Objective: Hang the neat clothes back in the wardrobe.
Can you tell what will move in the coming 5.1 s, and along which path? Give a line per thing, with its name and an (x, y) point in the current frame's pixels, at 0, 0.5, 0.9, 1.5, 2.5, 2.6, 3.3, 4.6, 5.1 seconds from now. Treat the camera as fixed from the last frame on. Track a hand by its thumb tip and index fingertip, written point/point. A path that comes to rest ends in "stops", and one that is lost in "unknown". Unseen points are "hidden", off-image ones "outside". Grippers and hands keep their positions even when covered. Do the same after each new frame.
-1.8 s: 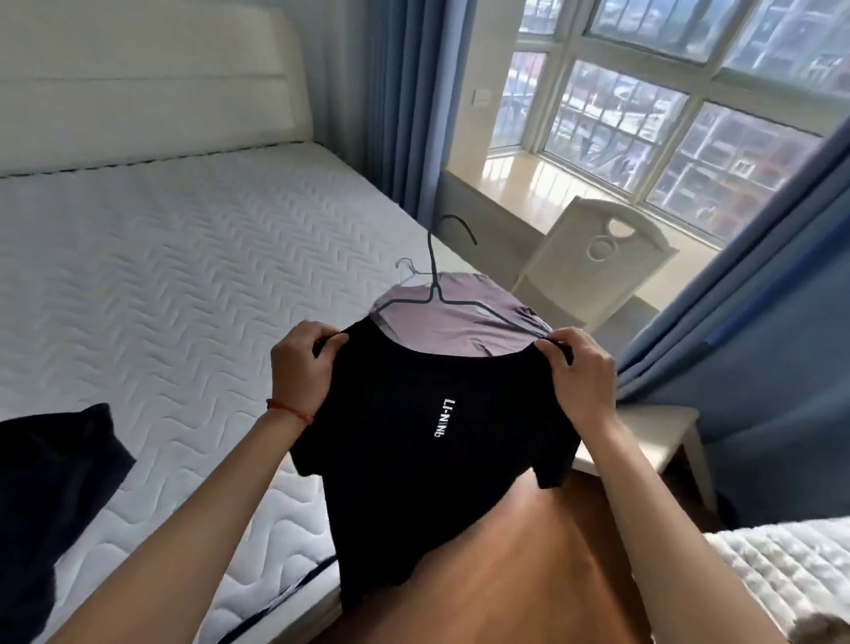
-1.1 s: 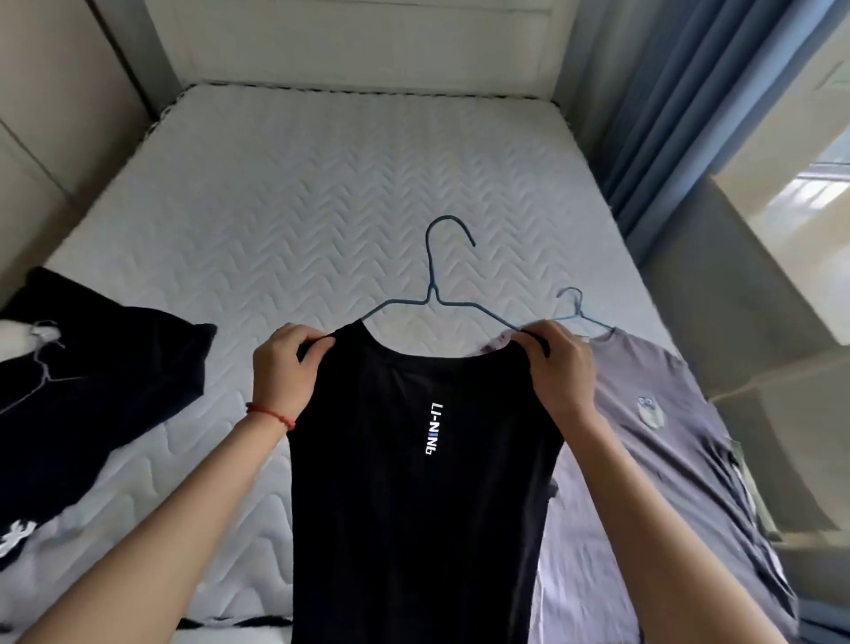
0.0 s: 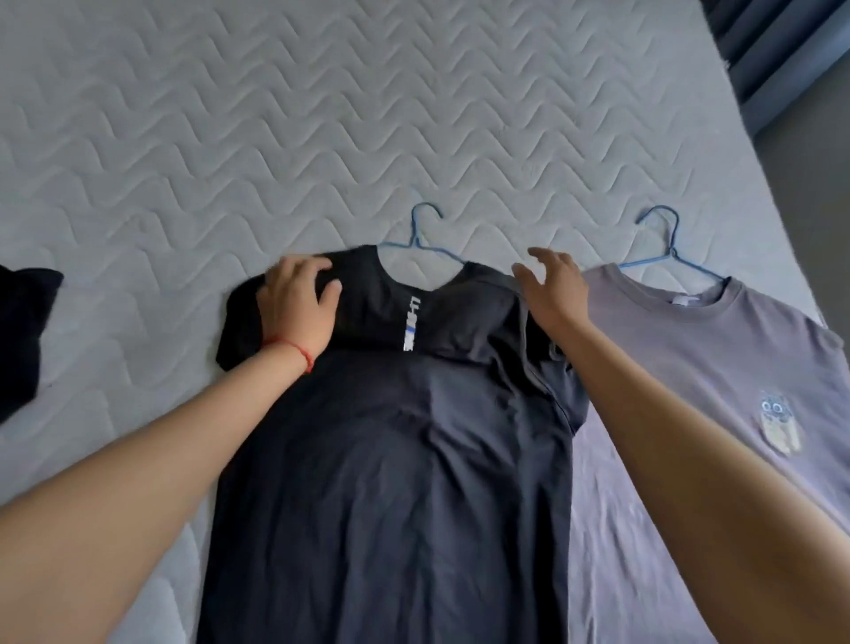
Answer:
black Li-Ning T-shirt on blue hanger: (398, 458) (400, 452) (414, 448) (405, 450) (394, 465) (396, 466) (401, 459) (398, 440) (395, 442)
left hand: (332, 282)/(325, 267) (440, 444)/(425, 407) (444, 432)/(420, 404) (450, 437)/(420, 401) (442, 443)/(425, 397) (440, 448)/(427, 401) (219, 359)/(205, 345) (190, 344)/(184, 347) (223, 304)/(216, 336)
right hand: (515, 265)/(526, 254) (581, 365)/(593, 363) (613, 367)/(623, 366) (602, 388)/(600, 378) (632, 419)/(652, 425) (655, 447)/(690, 455) (402, 412)/(412, 381) stops

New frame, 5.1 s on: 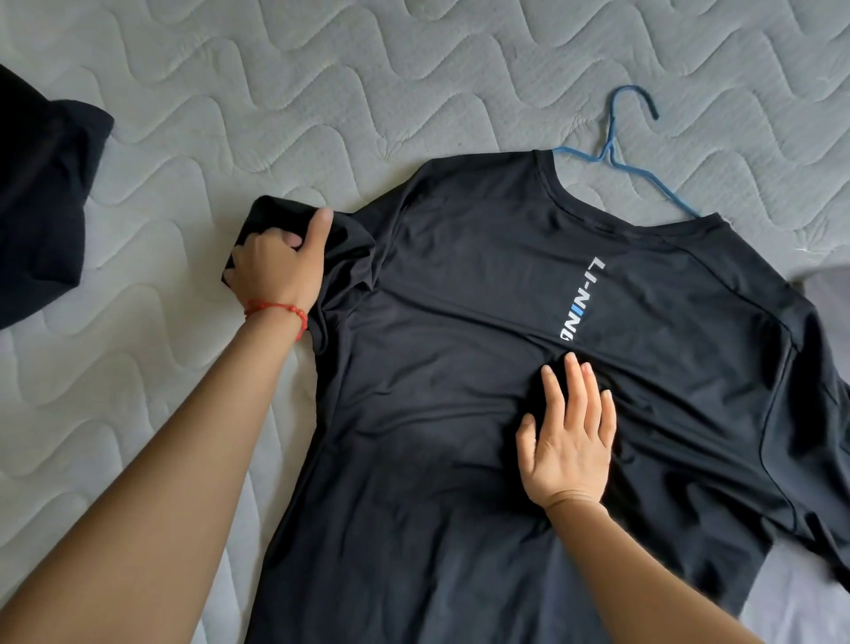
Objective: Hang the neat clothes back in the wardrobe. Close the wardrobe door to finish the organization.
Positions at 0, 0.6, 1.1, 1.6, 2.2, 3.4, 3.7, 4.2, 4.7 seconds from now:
black Li-Ning T-shirt on blue hanger: (525, 458) (521, 451) (525, 448) (524, 447) (520, 437) (480, 400) (481, 384) (493, 386) (569, 350)
left hand: (319, 207)/(302, 249) (231, 176)/(208, 165) (249, 272)/(249, 286) (223, 244)/(221, 270) (208, 203)/(195, 204) (298, 605)/(280, 637) (250, 613)/(247, 594) outside outside
right hand: (532, 410)/(553, 364) (532, 409)/(554, 365) (530, 408)/(553, 364) (531, 408)/(553, 364) (531, 409)/(553, 366) outside outside outside outside

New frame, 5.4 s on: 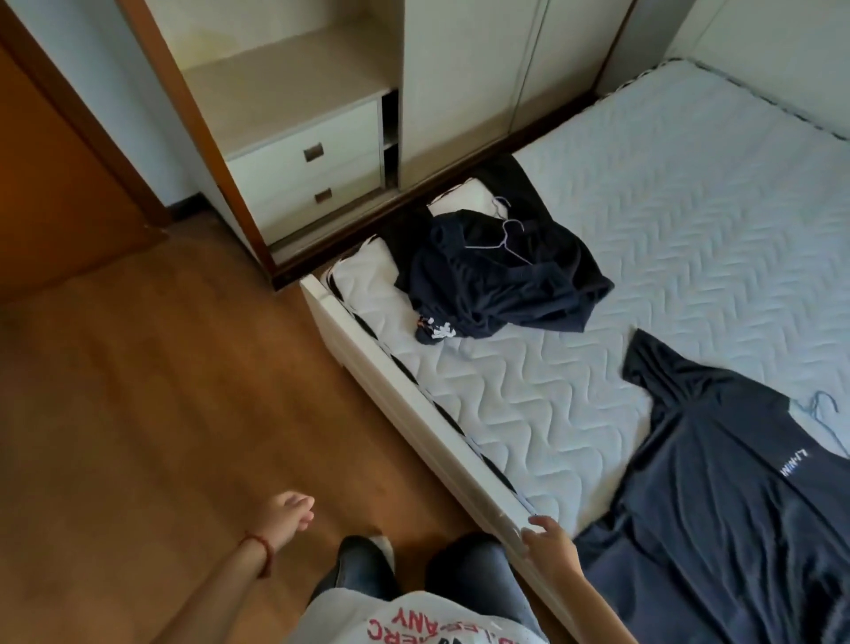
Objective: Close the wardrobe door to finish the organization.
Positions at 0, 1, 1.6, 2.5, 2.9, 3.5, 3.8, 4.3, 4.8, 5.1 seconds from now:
navy shorts with white print on hanger: (491, 285) (479, 293) (468, 298) (554, 254) (610, 392) (625, 438) (644, 415) (653, 379) (616, 387) (602, 392)
left hand: (311, 498)/(315, 505) (440, 235)/(432, 224) (443, 242)/(437, 237) (545, 128)/(543, 129) (659, 158)/(649, 154) (602, 283)/(617, 275) (647, 282)/(649, 281) (662, 250)/(657, 244) (539, 349)/(540, 342) (513, 387)/(502, 400)
right hand: (522, 532)/(524, 524) (565, 286)/(571, 282) (550, 277)/(556, 282) (740, 245)/(757, 245) outside outside outside (837, 365)/(840, 381) (708, 468)/(716, 473) (640, 519)/(629, 524)

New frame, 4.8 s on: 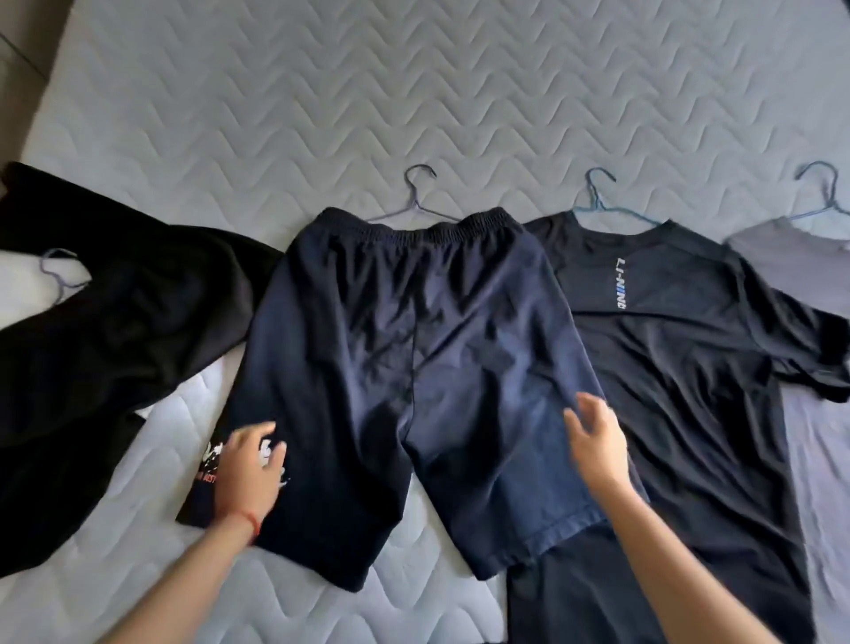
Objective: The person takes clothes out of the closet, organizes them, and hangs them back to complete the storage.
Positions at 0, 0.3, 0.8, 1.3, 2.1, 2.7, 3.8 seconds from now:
navy shorts with white print on hanger: (412, 385) (411, 382) (408, 379) (414, 373) (467, 367) stops
black trousers on purple hanger: (113, 332) (113, 332) (113, 332) (113, 332) (113, 332) (126, 367) outside
left hand: (279, 454)/(274, 437) (298, 528)/(302, 556) (307, 532)/(308, 553) (359, 568)/(363, 565) outside outside outside
right hand: (566, 415)/(575, 401) (551, 528)/(546, 546) (523, 539)/(544, 557) (492, 571)/(488, 569) (226, 380)/(208, 385) (176, 240)/(190, 214) outside

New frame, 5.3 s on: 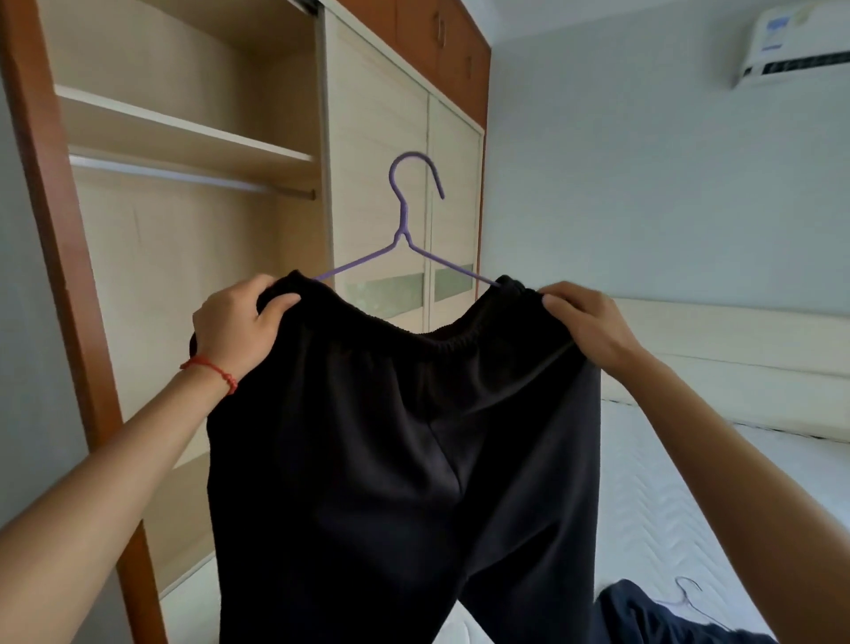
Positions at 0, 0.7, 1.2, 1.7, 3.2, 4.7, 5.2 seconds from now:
black trousers on purple hanger: (412, 491) (274, 525) (331, 604) outside outside outside outside
left hand: (292, 283)/(279, 280) (222, 244)/(228, 237) (256, 249)/(263, 241) (329, 284)/(337, 276) (277, 318)/(273, 351) (353, 361)/(377, 360) (379, 378)/(394, 372)
right hand: (543, 297)/(528, 296) (501, 262)/(495, 267) (601, 314)/(557, 308) (827, 330)/(821, 367) (770, 318)/(751, 317) (674, 430)/(696, 404) outside

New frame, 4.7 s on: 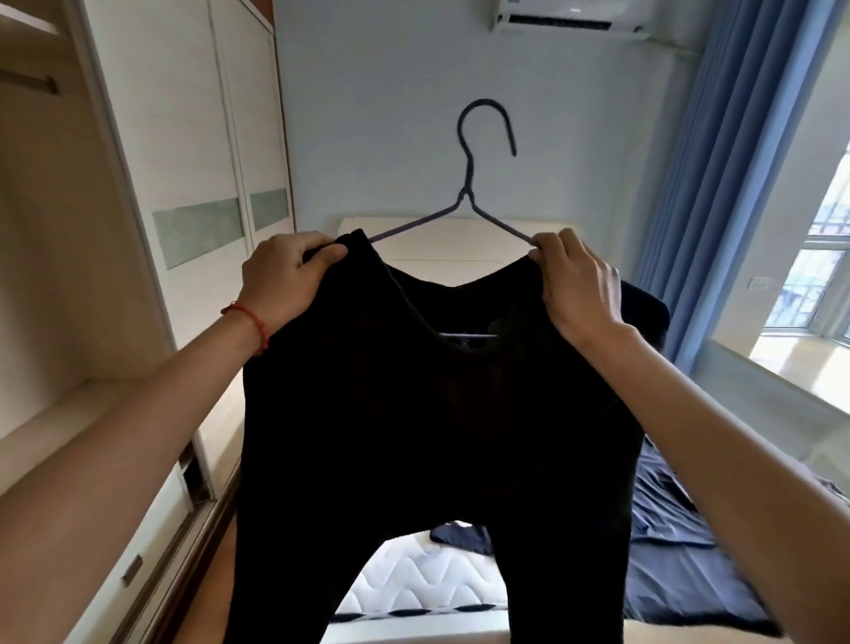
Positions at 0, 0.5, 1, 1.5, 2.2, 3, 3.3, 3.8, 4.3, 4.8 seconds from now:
black trousers on purple hanger: (438, 465) (522, 505) (577, 545) (511, 521) (418, 385) (406, 457) (408, 474) stops
left hand: (342, 240)/(344, 243) (373, 246)/(371, 245) (395, 254)/(381, 296) (379, 312)/(363, 308) (374, 308)/(368, 308) (389, 454)/(384, 449) (415, 494)/(407, 489) (440, 519)/(436, 533) (427, 529)/(430, 534) (429, 541)/(424, 549)
right hand: (534, 247)/(538, 237) (648, 263)/(649, 290) (692, 273)/(684, 278) (582, 314)/(583, 319) (464, 311)/(468, 316) (469, 443)/(474, 437) (489, 481)/(497, 474) (492, 508)/(493, 512) (498, 534)/(498, 539) (514, 539)/(519, 537)

